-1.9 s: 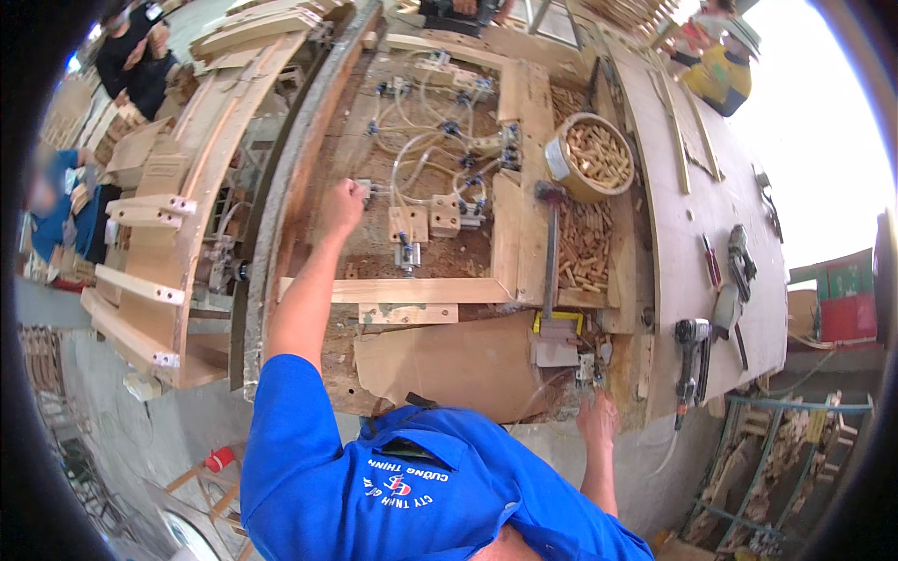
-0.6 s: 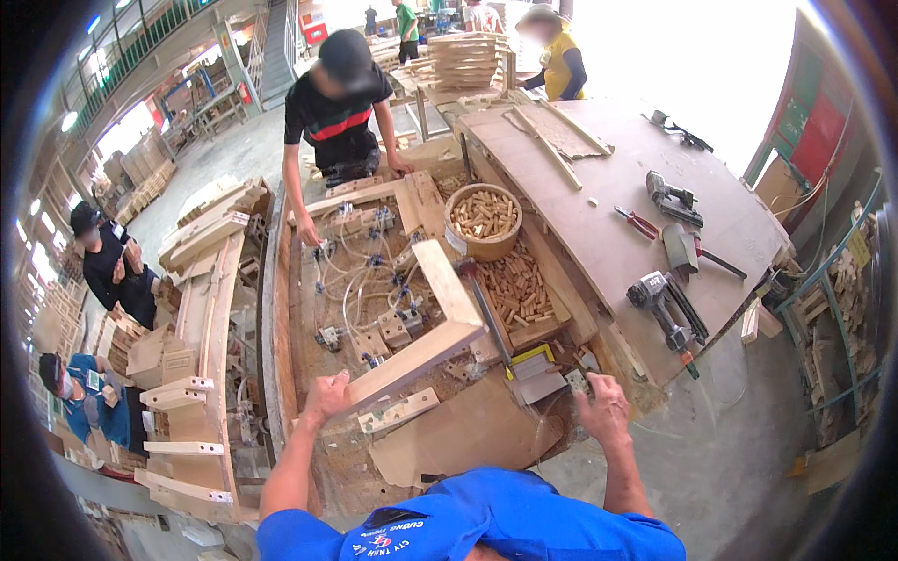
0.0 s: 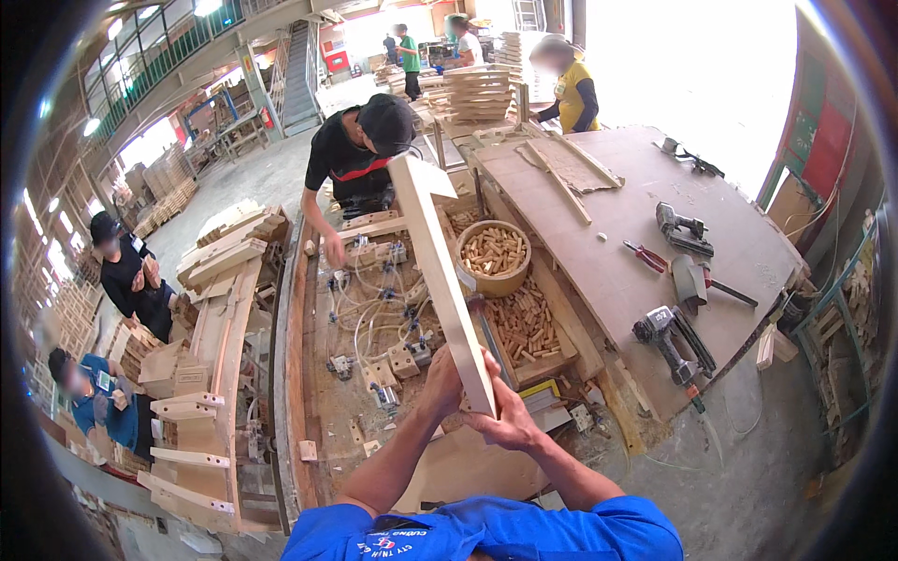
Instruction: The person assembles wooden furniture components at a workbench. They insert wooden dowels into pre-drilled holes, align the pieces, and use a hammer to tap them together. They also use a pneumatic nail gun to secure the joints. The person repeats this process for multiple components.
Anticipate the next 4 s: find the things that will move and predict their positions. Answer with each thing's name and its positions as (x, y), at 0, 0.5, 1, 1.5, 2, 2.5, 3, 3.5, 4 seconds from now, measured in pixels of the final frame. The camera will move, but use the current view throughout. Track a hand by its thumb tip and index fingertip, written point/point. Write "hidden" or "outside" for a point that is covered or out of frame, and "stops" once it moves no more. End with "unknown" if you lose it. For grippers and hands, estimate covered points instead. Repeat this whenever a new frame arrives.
L-shaped wooden corner assembly: (441, 273) (536, 200) (571, 177) (573, 185) stops
left hand: (477, 353)/(483, 358) (411, 403)/(418, 406) (365, 443)/(373, 447) (387, 450)/(393, 454) (360, 482)/(368, 483) (242, 513)/(239, 508) (192, 468)/(185, 455) (189, 410)/(187, 395) (200, 412)/(196, 389)
right hand: (466, 417)/(473, 385) (547, 277)/(564, 275) (564, 211)/(582, 211) (577, 273)/(586, 268) (519, 426)/(519, 419) (473, 483)/(475, 473) (466, 496)/(473, 481) (482, 496)/(493, 484) (484, 484)/(498, 470)

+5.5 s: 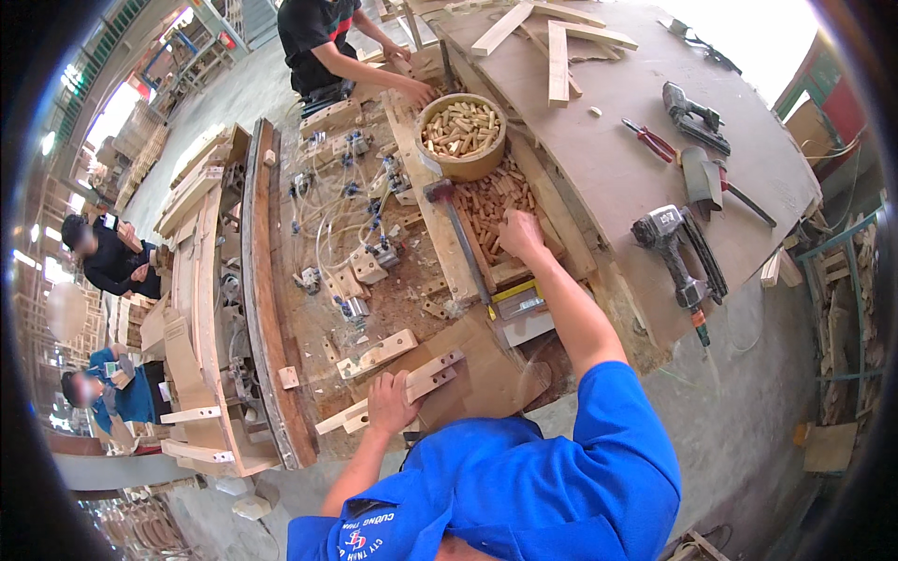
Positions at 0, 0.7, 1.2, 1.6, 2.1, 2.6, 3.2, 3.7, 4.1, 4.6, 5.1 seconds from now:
long mitered wooden rail: (389, 394) (390, 399) (387, 400) (384, 401) (390, 399) (390, 402) (393, 396) (390, 400) (384, 402) (369, 395) (370, 400)
short mitered wooden rail: (403, 398) (401, 405) (400, 405) (401, 407) (404, 407) (403, 410) (402, 405) (403, 407) (394, 410) (380, 404) (382, 407)
red-headed hammer: (460, 238) (460, 238) (460, 238) (460, 238) (460, 238) (460, 238) (460, 238) (460, 238) (460, 238) (467, 217) (488, 375)
small wooden dowel: hidden hidden hidden hidden (452, 144) (451, 192) (456, 357) (451, 362) (448, 366) (438, 365) (436, 367)
left hand: (422, 396)/(407, 370) (420, 402)/(405, 374) (422, 402)/(406, 375) (421, 404)/(407, 377) (421, 412)/(409, 380) (418, 415)/(407, 383) (417, 403)/(404, 376) (420, 405)/(406, 378) (408, 413)/(397, 384) (400, 405)/(386, 376) (400, 409)/(388, 381)
right hand: (501, 225)/(507, 220) (457, 362)/(457, 356) (447, 360)/(453, 358) (442, 360)/(459, 363) (458, 151)/(453, 147) (448, 181)/(450, 178) (463, 355)/(461, 352) (452, 354)/(462, 357) (453, 300)/(461, 299) (461, 220)/(470, 218) (485, 351)/(477, 360)

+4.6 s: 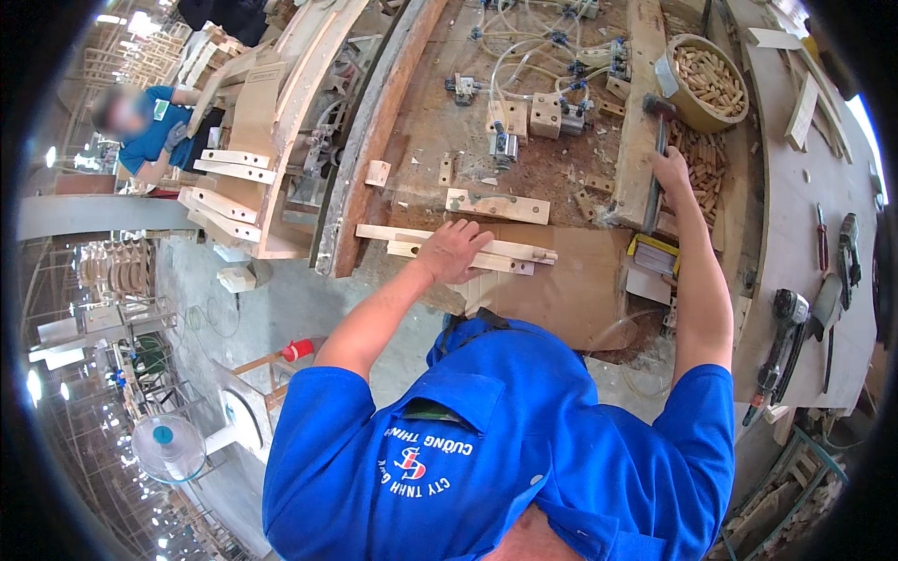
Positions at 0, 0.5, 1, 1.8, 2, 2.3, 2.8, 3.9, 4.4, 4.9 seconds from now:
long mitered wooden rail: (456, 243) (453, 248) (448, 246) (451, 247) (452, 247) (451, 246) (440, 247) (507, 162) (538, 124) (534, 148)
short mitered wooden rail: (462, 258) (459, 262) (458, 259) (464, 262) (466, 261) (463, 260) (454, 258) (635, 182) (680, 166) (658, 168)
red-headed hammer: (658, 151) (606, 305) (557, 306) (573, 309) (614, 274) (642, 183) (638, 168) hidden hidden hidden
small wooden dowel: (547, 258) (542, 258) (543, 258) (544, 262) (544, 262) (540, 260) (536, 250) hidden (628, 100) (615, 125)
left hand: (481, 272)/(489, 235) (477, 275)/(486, 241) (475, 273)/(489, 239) (478, 270)/(494, 240) (478, 274)/(494, 241) (475, 276)/(488, 241) (486, 272)/(476, 240) (538, 192)/(515, 158) (541, 209)/(529, 77) (500, 224)/(500, 97)
right hand: (651, 150)/(656, 154) (618, 281)/(598, 283) (554, 286)/(566, 275) (563, 291)/(580, 283) (606, 253)/(614, 250) (633, 168)/(650, 160) (631, 199)/(645, 182) (593, 224)/(650, 165) (620, 213)/(692, 123) (622, 212)/(670, 129)

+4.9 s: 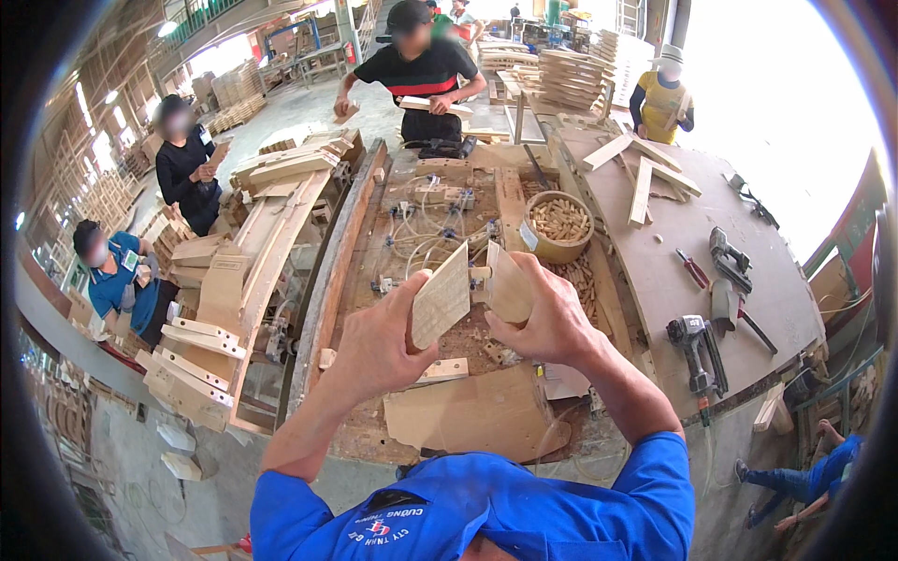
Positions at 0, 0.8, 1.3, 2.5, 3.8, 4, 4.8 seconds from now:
long mitered wooden rail: (441, 297) (456, 305) (468, 323) (424, 357) (422, 360) (426, 360) (435, 361)
short mitered wooden rail: (508, 285) (504, 293) (517, 262) (500, 306) stops
left hand: (431, 345)/(419, 273) (441, 355)/(429, 277) (435, 366)/(429, 343) (437, 369)/(435, 338) (367, 371)/(379, 349) (373, 372)/(384, 353) (368, 373)/(383, 356)
right hand: (497, 317)/(508, 262) (503, 321)/(506, 265) (533, 289)/(538, 232) (550, 353)/(554, 326) (547, 357)/(553, 330) (548, 353)/(555, 326) (501, 329)/(533, 293)

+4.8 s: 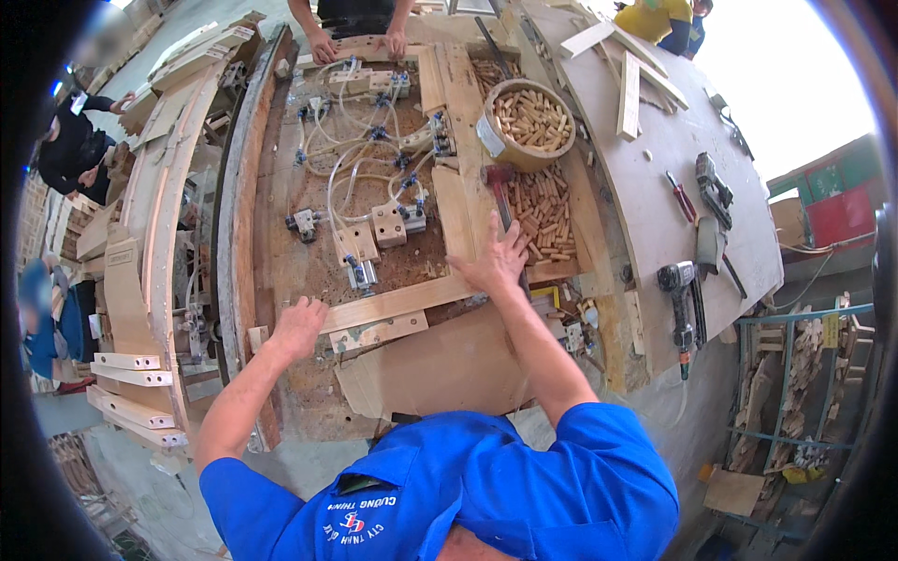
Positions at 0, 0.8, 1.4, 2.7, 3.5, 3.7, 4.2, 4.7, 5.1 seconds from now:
left hand: (308, 338)/(320, 313) (313, 237)/(304, 219) (313, 239)/(300, 216) (316, 236)/(301, 213) (315, 237)/(299, 212) (316, 238)/(300, 213) (315, 238)/(299, 212) (313, 235)/(300, 214) (310, 233)/(299, 216)
right hand: (459, 260)/(499, 212) (453, 259)/(494, 207) (513, 276)/(542, 245) (593, 339)/(591, 342) (591, 340)/(589, 342) (591, 340)/(588, 342) (591, 341)/(589, 343) (590, 341)/(588, 343) (591, 348)/(589, 347)

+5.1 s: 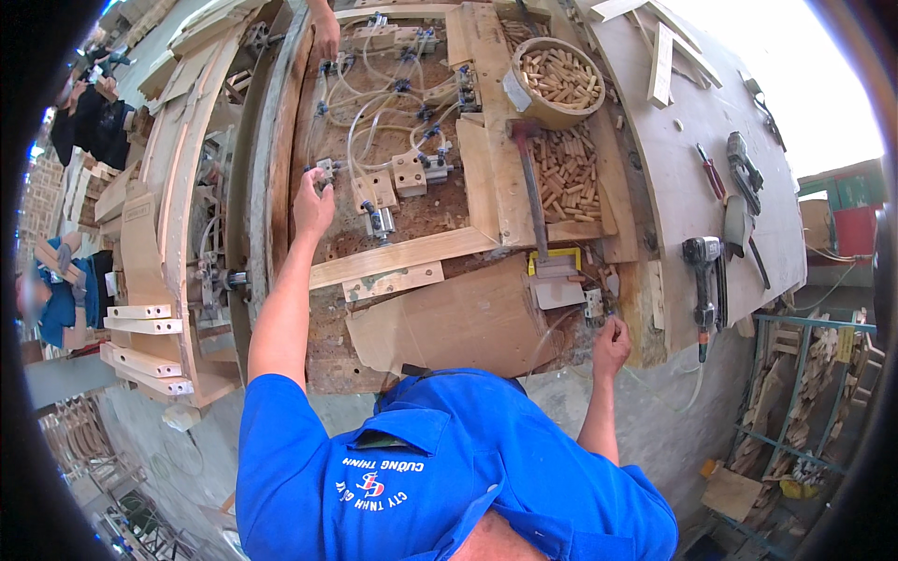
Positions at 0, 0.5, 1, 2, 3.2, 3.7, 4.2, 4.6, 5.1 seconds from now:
left hand: (329, 182)/(319, 165) (326, 180)/(320, 167) (320, 175)/(318, 167) (326, 171)/(328, 168) (325, 170)/(325, 167) (326, 178)/(326, 171) (326, 182)/(325, 171) (328, 219)/(327, 213) (344, 223)/(341, 223)
right hand: (610, 317)/(607, 316) (610, 320)/(608, 317) (610, 329)/(609, 324) (613, 318)/(612, 316) (612, 314)/(613, 316) (612, 314)/(614, 315) (607, 316)/(610, 318) (555, 234)/(565, 226) (539, 198)/(536, 207)

